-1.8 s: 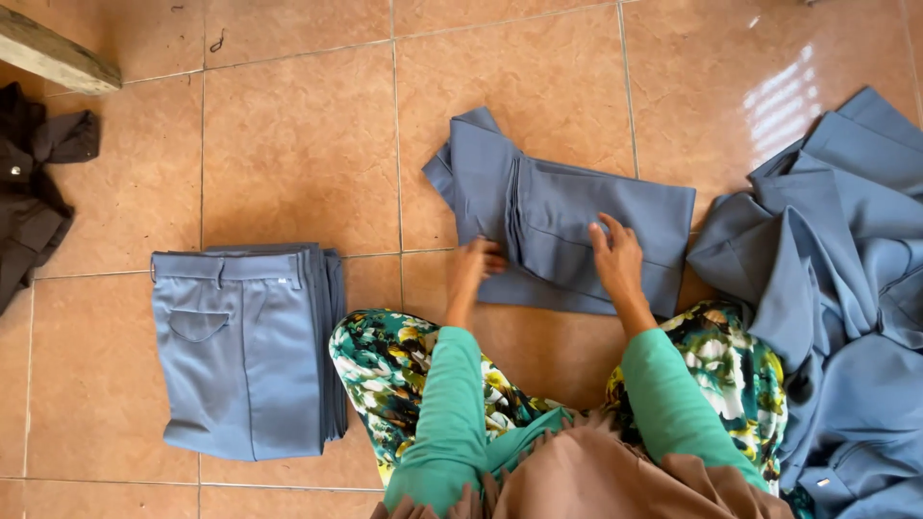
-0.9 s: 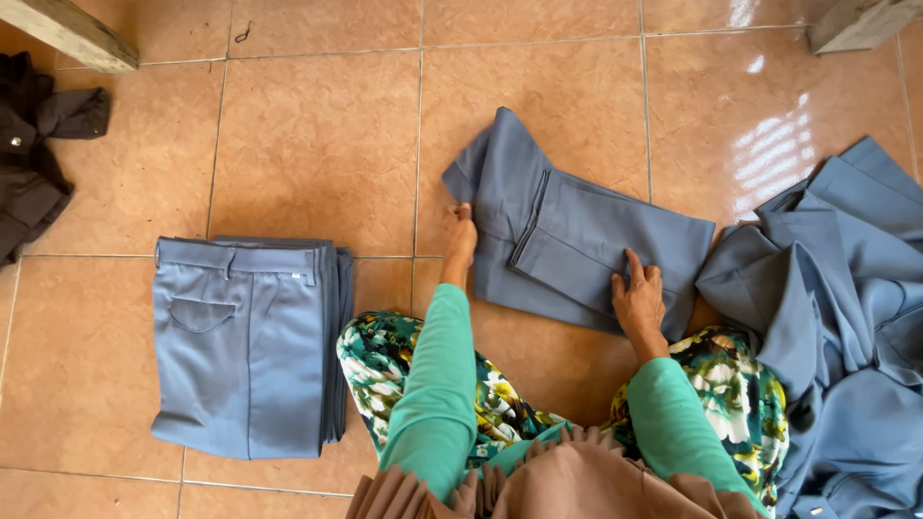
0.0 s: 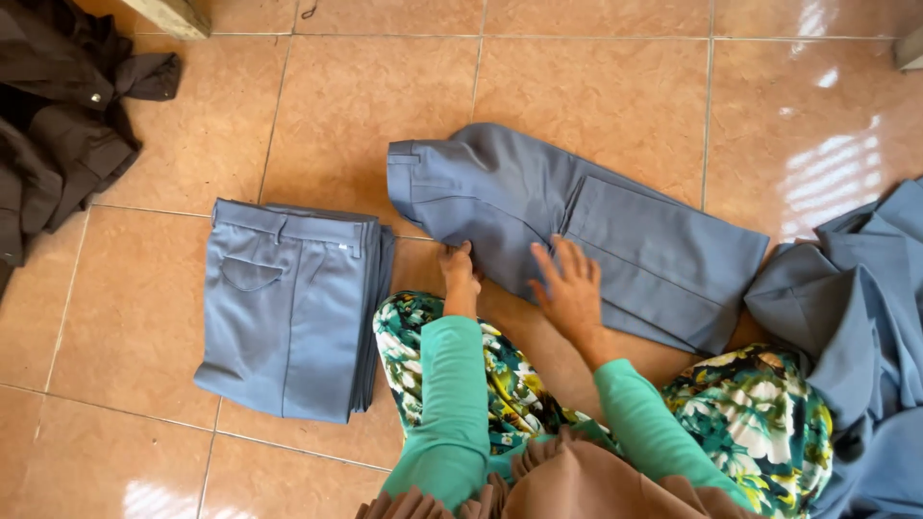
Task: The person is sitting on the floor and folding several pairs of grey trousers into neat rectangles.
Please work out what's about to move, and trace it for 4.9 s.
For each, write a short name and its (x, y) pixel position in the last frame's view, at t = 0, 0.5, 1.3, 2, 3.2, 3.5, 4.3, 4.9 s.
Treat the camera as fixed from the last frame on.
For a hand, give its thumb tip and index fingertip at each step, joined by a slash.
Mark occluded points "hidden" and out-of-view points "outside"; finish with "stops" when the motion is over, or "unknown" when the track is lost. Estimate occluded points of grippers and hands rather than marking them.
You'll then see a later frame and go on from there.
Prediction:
grey-blue trousers: (570, 234) (576, 240) (524, 236) (541, 240) (534, 215) (554, 218) (584, 257) (591, 259)
left hand: (468, 232)/(441, 239) (448, 258)/(446, 254) (358, 226)/(378, 220) (366, 228)/(398, 238) (513, 264)/(522, 250) (529, 286)/(536, 254) (635, 370)/(632, 371) (498, 271)/(494, 244)
right hand: (533, 281)/(533, 243) (512, 222)/(502, 211) (486, 246)/(484, 236) (445, 270)/(440, 254) (682, 291)/(720, 271) (730, 279)/(734, 265) (595, 273)/(618, 243) (604, 276)/(621, 253)

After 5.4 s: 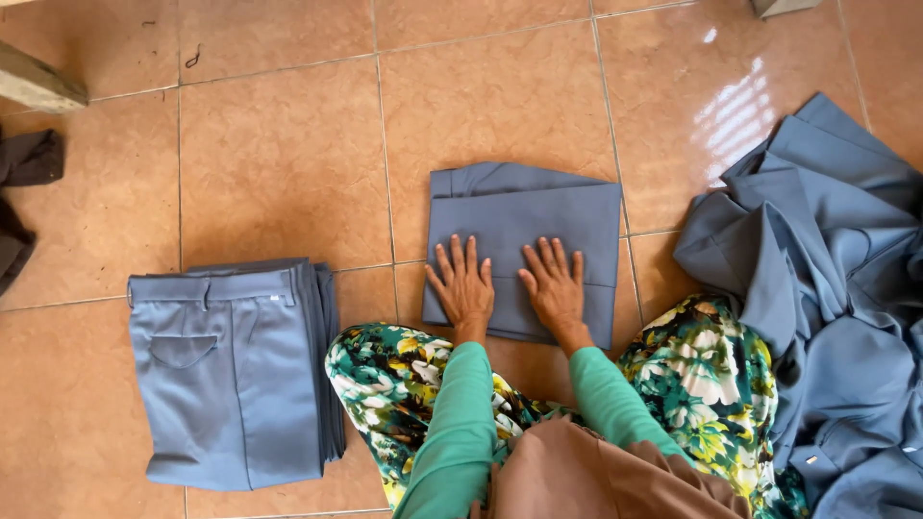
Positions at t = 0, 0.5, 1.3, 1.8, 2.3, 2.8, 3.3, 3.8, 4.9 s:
grey-blue trousers: (522, 248) (514, 246) (501, 240) (515, 249) (436, 284) (493, 230) (506, 257) (386, 282) (245, 370)
left hand: (488, 262)/(472, 239) (475, 256)/(461, 232) (458, 260)/(443, 239) (464, 294)/(431, 292) (397, 281)/(390, 268) (528, 308)/(526, 334) (500, 307)/(481, 295) (313, 357)/(301, 333) (240, 468)/(198, 493)
right hand: (521, 272)/(525, 246) (517, 224)/(522, 196) (570, 262)/(581, 234) (539, 346)/(553, 279) (521, 325)/(515, 315) (553, 291)/(558, 285) (583, 240)/(570, 245) (464, 182)/(460, 158) (282, 307)/(291, 262)

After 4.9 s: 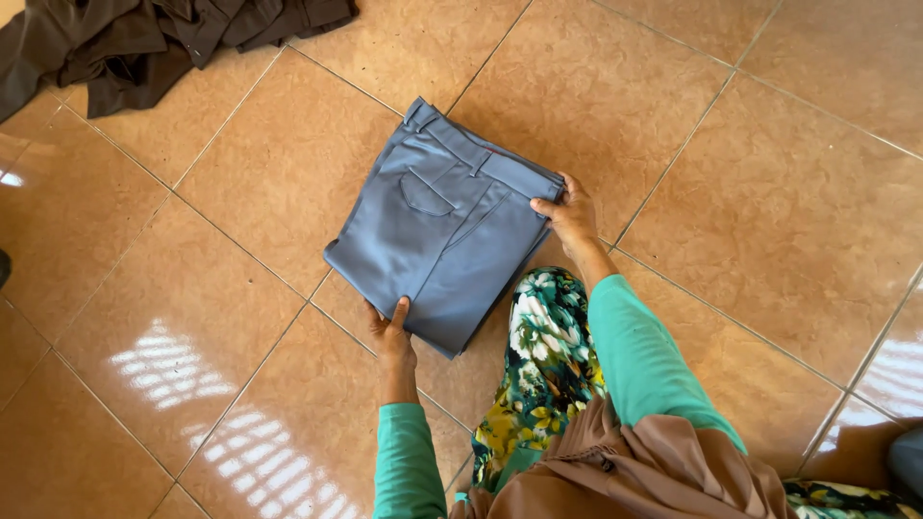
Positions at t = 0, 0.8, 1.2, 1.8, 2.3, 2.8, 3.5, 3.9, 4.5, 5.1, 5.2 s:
grey-blue trousers: (444, 228) (470, 222) (477, 273) stops
left hand: (404, 298)/(361, 290) (501, 236)/(483, 206) (584, 235)/(576, 203) (735, 311)/(736, 275) outside outside outside (922, 497)/outside outside outside outside
right hand: (530, 202)/(557, 172) (511, 236)/(512, 200) (588, 235)/(606, 201) (736, 314)/(772, 294) outside outside outside outside outside outside outside

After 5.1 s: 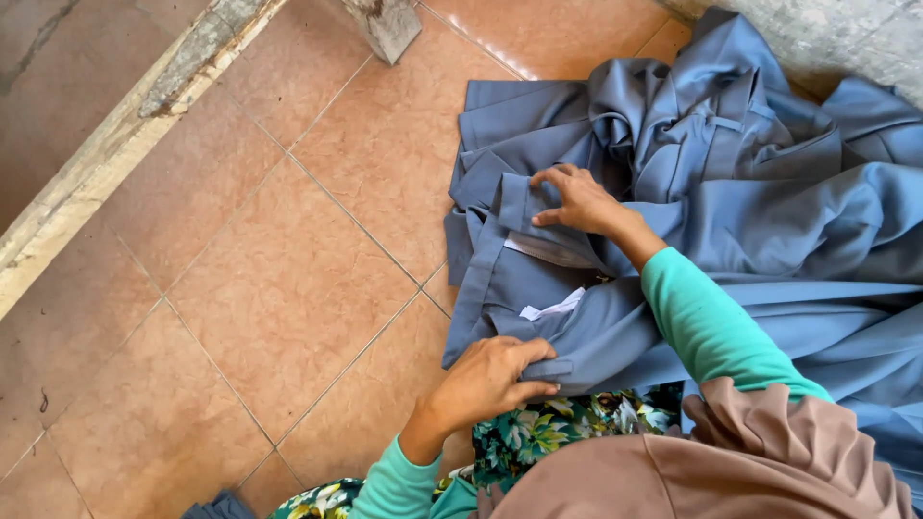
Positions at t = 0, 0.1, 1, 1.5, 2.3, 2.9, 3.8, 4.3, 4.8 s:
grey-blue trousers: (678, 288) (671, 291) (662, 278) (599, 217) (395, 306) (374, 335) (357, 326) (231, 395) (287, 406)
left hand: (551, 391)/(547, 367) (547, 396)/(545, 369) (463, 227)/(462, 217) (395, 213)/(379, 181) (250, 396)/(243, 397) (255, 468)/(256, 462) (260, 374)/(282, 371) (126, 483)/(153, 472) (285, 441)/(301, 460)
right hand: (534, 223)/(533, 185) (543, 216)/(541, 180) (634, 237)/(656, 231) (556, 150)/(573, 147) (405, 275)/(411, 275) (394, 363)/(402, 371) (463, 277)/(470, 276) (397, 371)/(397, 370) (445, 377)/(413, 380)

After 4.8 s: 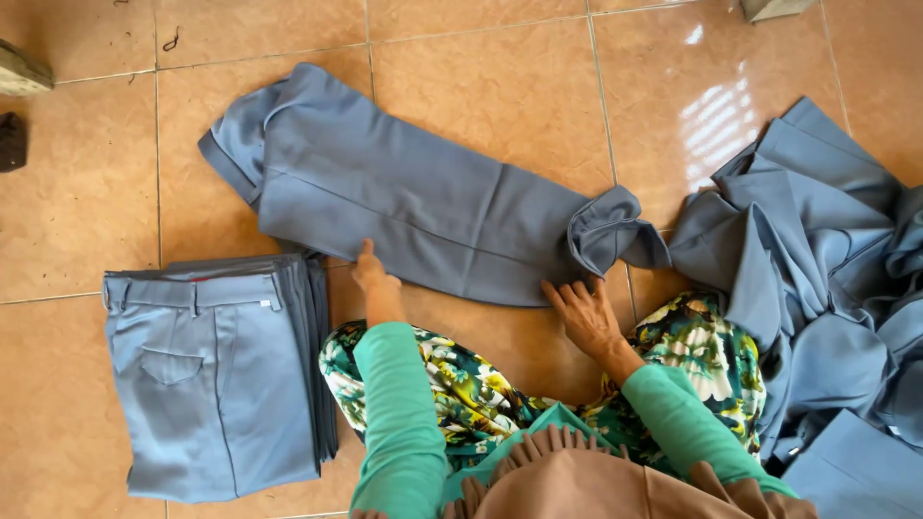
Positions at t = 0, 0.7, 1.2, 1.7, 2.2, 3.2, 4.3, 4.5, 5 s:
grey-blue trousers: (425, 209) (447, 178) (436, 209) (447, 203) (450, 203) (450, 209) (510, 196) (503, 187) (498, 196)
left hand: (359, 230)/(348, 254) (261, 178)/(251, 181) (379, 220)/(333, 206) (453, 245)/(436, 218) (457, 250)/(443, 221) (438, 284)/(436, 273) (651, 329)/(645, 330) (562, 264)/(560, 256) (491, 253)/(496, 240)
right hand: (568, 300)/(543, 281) (657, 211)/(647, 214) (635, 254)/(642, 249) (620, 243)/(634, 247) (622, 249)/(663, 238) (619, 247)/(635, 238) (556, 189)/(570, 171) (647, 225)/(667, 209) (653, 263)/(684, 231)

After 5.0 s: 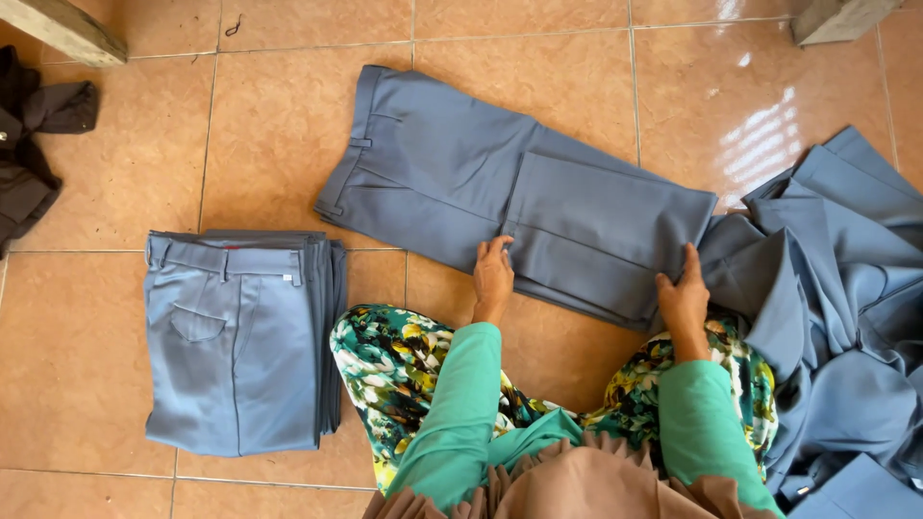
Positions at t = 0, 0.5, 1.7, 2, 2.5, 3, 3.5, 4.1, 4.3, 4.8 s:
grey-blue trousers: (516, 199) (563, 223) (547, 232) (542, 239) (535, 231) (424, 255) (520, 191) (528, 247) (539, 254) (232, 255)
left hand: (505, 255)/(511, 242) (577, 326)/(584, 294) (461, 250)/(457, 245) (467, 273)/(432, 258) (474, 273)/(440, 269) (395, 245)/(399, 229) (535, 268)/(538, 295) (517, 293)/(499, 280) (492, 302)/(491, 287) (177, 365)/(165, 338)
right hand: (666, 276)/(699, 246) (661, 216)/(714, 148) (589, 297)/(600, 258) (599, 295)/(601, 259) (536, 333)/(550, 272) (532, 311)/(522, 288) (563, 293)/(572, 280) (612, 249)/(603, 251) (645, 224)/(641, 225) (367, 140)/(366, 98)

